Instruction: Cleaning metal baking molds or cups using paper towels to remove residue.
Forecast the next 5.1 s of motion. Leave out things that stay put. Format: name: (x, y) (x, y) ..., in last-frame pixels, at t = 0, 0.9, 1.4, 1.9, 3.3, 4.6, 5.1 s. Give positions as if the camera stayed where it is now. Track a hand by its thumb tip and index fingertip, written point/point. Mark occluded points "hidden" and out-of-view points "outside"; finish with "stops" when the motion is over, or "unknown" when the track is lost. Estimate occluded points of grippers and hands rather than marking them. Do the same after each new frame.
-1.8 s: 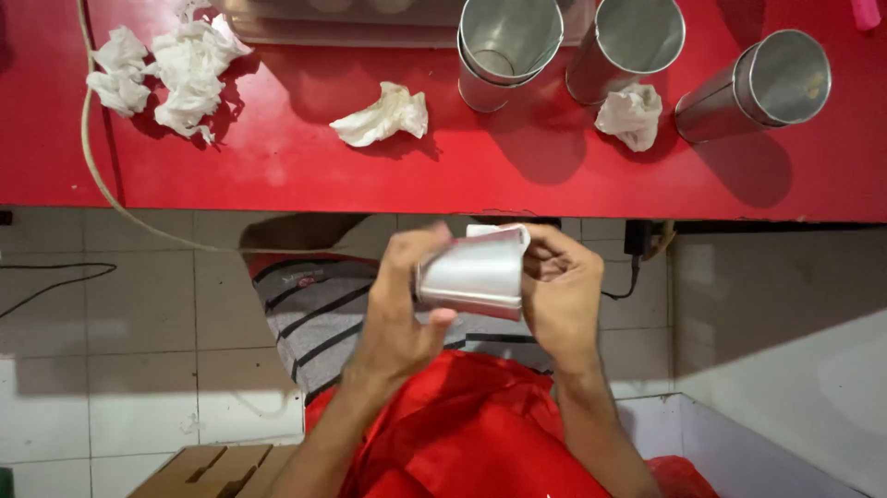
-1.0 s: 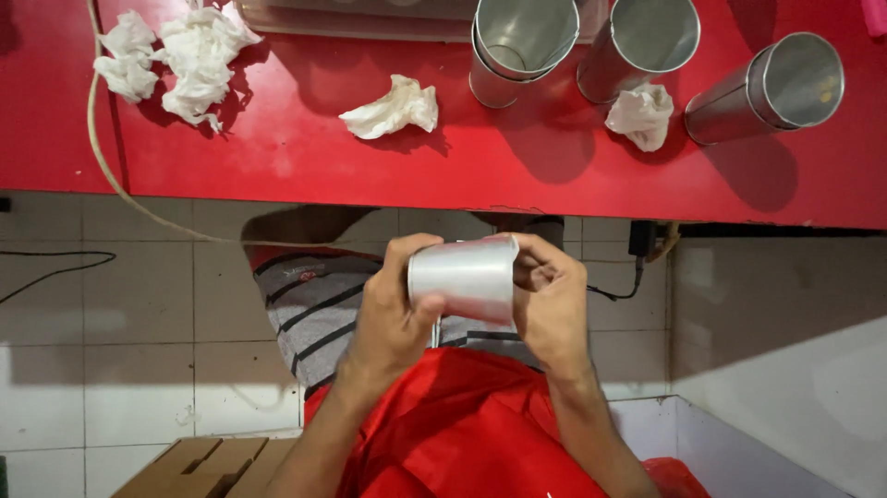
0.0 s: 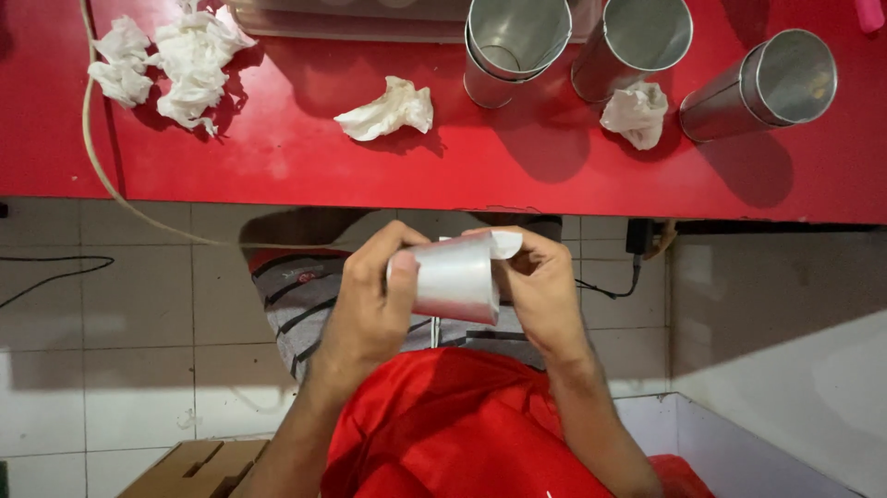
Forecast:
tapered metal cup: (450, 279) (445, 279) (445, 281) (442, 252) (457, 304) (457, 327) (453, 326)
white paper towel: (503, 243) (501, 256) (502, 245) (540, 263) (522, 265) (537, 290) (549, 285)
left hand: (403, 252)/(433, 256) (378, 258)/(436, 254) (391, 280)/(434, 232) (422, 299)/(402, 211) (432, 346)/(421, 260) (420, 363)/(422, 277) (400, 350)/(423, 273)
right hand: (469, 253)/(469, 239) (498, 270)/(487, 215) (491, 252)/(486, 221) (528, 267)/(531, 238) (494, 273)/(496, 246) (495, 292)/(501, 263) (522, 281)/(513, 261)

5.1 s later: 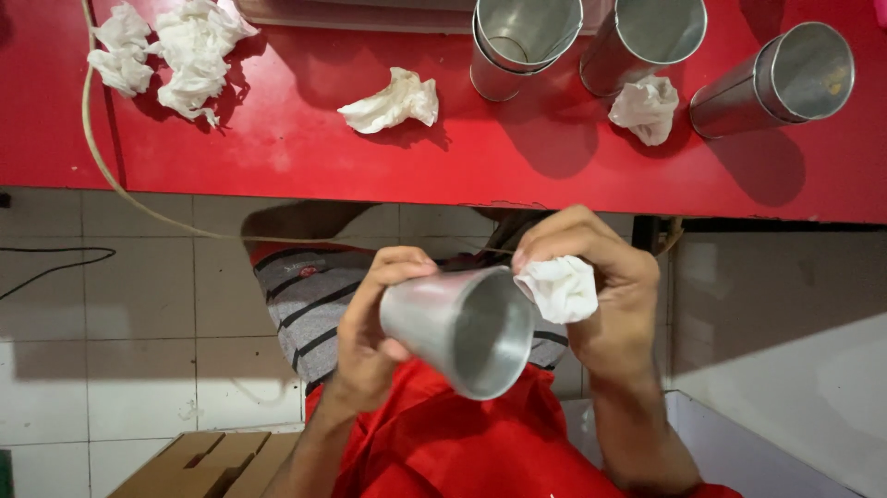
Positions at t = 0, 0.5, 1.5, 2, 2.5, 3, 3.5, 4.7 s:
tapered metal cup: (462, 328) (393, 309) (441, 287) (438, 275) (452, 274) (460, 284) (461, 270) (420, 312)
white paper towel: (560, 288) (587, 293) (568, 287) (560, 304) (528, 314) (533, 332) (528, 321) (591, 337)
left hand: (408, 352)/(430, 273) (359, 326)/(412, 256) (414, 324)/(403, 248) (448, 326)/(386, 278) (457, 309)/(425, 309) (448, 320)/(439, 332) (406, 315)/(432, 231) (356, 292)/(409, 293)
right hand: (533, 283)/(523, 263) (540, 291)/(542, 263) (539, 296)/(586, 253) (541, 310)/(567, 270) (502, 331)/(503, 263) (513, 334)/(506, 317) (502, 326)/(502, 303) (556, 321)/(610, 296)

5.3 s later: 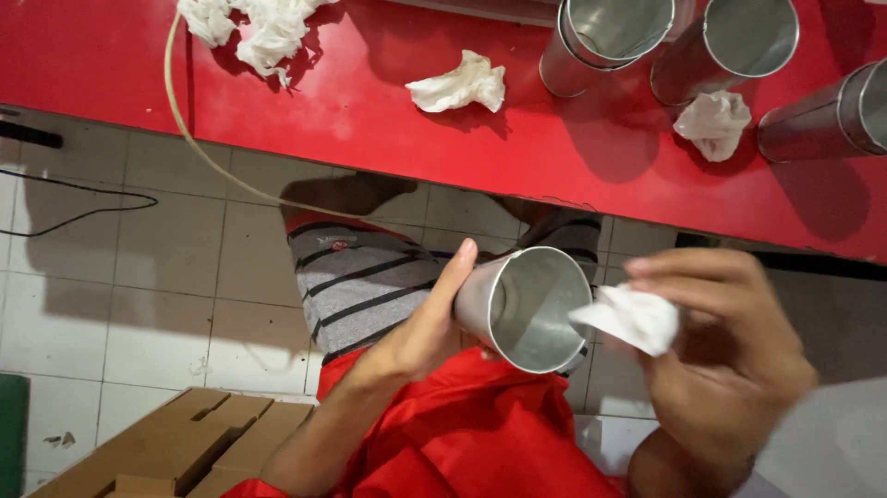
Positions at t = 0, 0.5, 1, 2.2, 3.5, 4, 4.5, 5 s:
white paper towel: (632, 318) (598, 291) (588, 283) (592, 277) (580, 290) (580, 291) (580, 290) (565, 273)
left hand: (467, 248)/(538, 283) (474, 269)/(519, 253) (476, 274)/(511, 261) (501, 268)/(519, 287) (486, 276)/(520, 260) (472, 303)/(508, 260) (472, 280)/(500, 229) (466, 317)/(495, 258)
right hand: (600, 319)/(647, 285) (587, 282)/(602, 266) (582, 274)/(599, 271) (566, 260)/(566, 250) (550, 280)/(560, 261) (549, 291)/(550, 273) (556, 283)/(544, 273) (540, 280)/(528, 278)

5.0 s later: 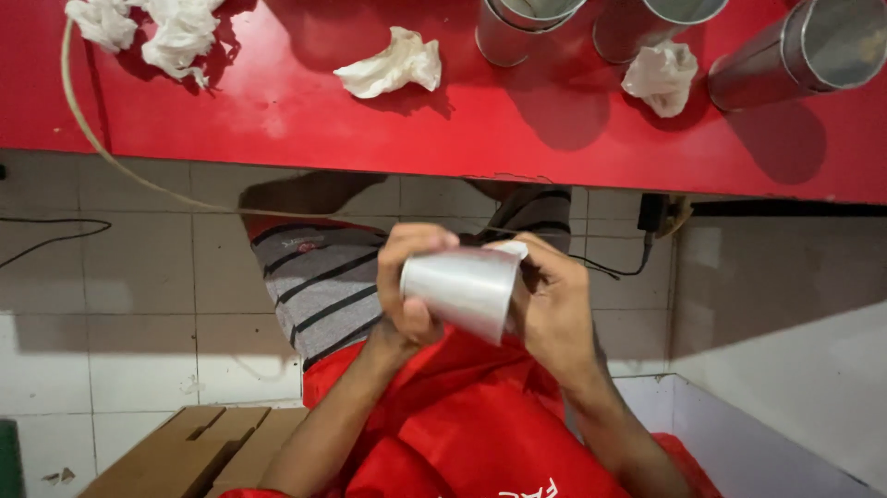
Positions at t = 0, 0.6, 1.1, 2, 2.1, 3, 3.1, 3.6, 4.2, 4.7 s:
tapered metal cup: (462, 290) (445, 290) (453, 280) (359, 255) (374, 266) (437, 290) (440, 285) (413, 264) (391, 238) (402, 238)
white paper towel: (510, 250) (486, 240) (495, 238) (587, 276) (541, 284) hidden hidden hidden (482, 258) (488, 254)
left hand: (414, 309)/(442, 244) (391, 335)/(423, 250) (407, 307)/(428, 236) (317, 209)/(373, 192) (301, 226)/(363, 203) (380, 279)/(410, 232) (388, 280)/(407, 226) (344, 272)/(389, 209) (340, 240)/(349, 187) (348, 218)/(386, 203)
right hand: (487, 260)/(474, 260) (460, 262)/(457, 272) (459, 265)/(455, 245) (581, 267)/(605, 252) (542, 299)/(553, 260) (480, 332)/(475, 322) (472, 319)/(439, 304) (480, 310)/(474, 288) (538, 300)/(506, 269) (528, 310)/(498, 281)

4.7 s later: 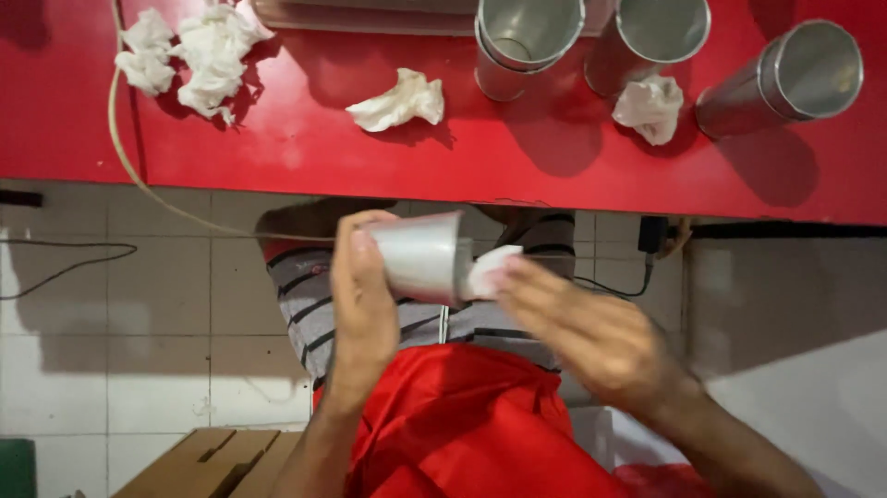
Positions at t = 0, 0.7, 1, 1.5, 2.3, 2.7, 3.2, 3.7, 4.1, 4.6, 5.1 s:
tapered metal cup: (412, 257) (462, 200) (531, 203) outside outside outside (538, 17) stops
tapered metal cup: (647, 40) (647, 40) (647, 40) (647, 40) (647, 40) (647, 40) (647, 40) (675, 30) (615, 180) (485, 240) (479, 325)
white paper towel: (492, 271) (572, 289) (605, 260) outside (636, 32) (614, 59) (628, 74) (696, 110) (688, 261) (640, 273) hidden
left hand: (362, 239)/(397, 225) (442, 256)/(400, 199) (519, 268)/(483, 176) outside (519, 34)/outside (503, 48)/outside (530, 58)/outside (475, 179)/(455, 121) (525, 252)/(513, 175) (441, 254)/(456, 218) (445, 325)/(467, 277)
right hand: (531, 324)/(502, 296) (573, 280)/(565, 210) (532, 265)/(558, 244) (638, 2)/outside (594, 57)/(588, 5) (575, 73)/(565, 28) (575, 80)/outside (657, 98)/(677, 67) (647, 253)/(667, 221) (661, 296)/(656, 209) (505, 349)/(502, 304)

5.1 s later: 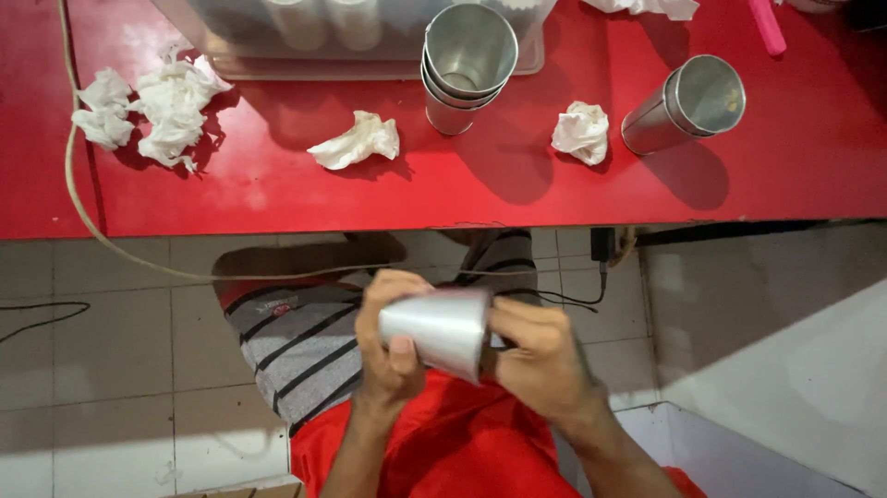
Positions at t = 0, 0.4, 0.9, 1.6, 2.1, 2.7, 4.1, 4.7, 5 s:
tapered metal cup: (437, 332) (430, 336) (438, 323) (388, 290) (383, 283) (380, 303) (438, 377) (411, 297) (414, 306)
white paper towel: hidden hidden hidden (435, 308) (434, 297) (444, 302) (476, 283) (497, 302) (487, 286)
left hand: (404, 334)/(423, 291) (387, 353)/(417, 295) (392, 296)/(433, 286) (339, 294)/(378, 263) (336, 291)/(375, 257) (335, 323)/(359, 280) (420, 353)/(467, 306) (361, 290)/(401, 250) (365, 308)/(403, 265)
right hand: (463, 353)/(455, 310) (435, 345)/(428, 333) (443, 357)/(436, 331) (453, 319)/(443, 312) (459, 310)/(440, 300) (460, 327)/(449, 303) (486, 317)/(496, 312) (509, 331)/(511, 310) (482, 319)/(502, 263)

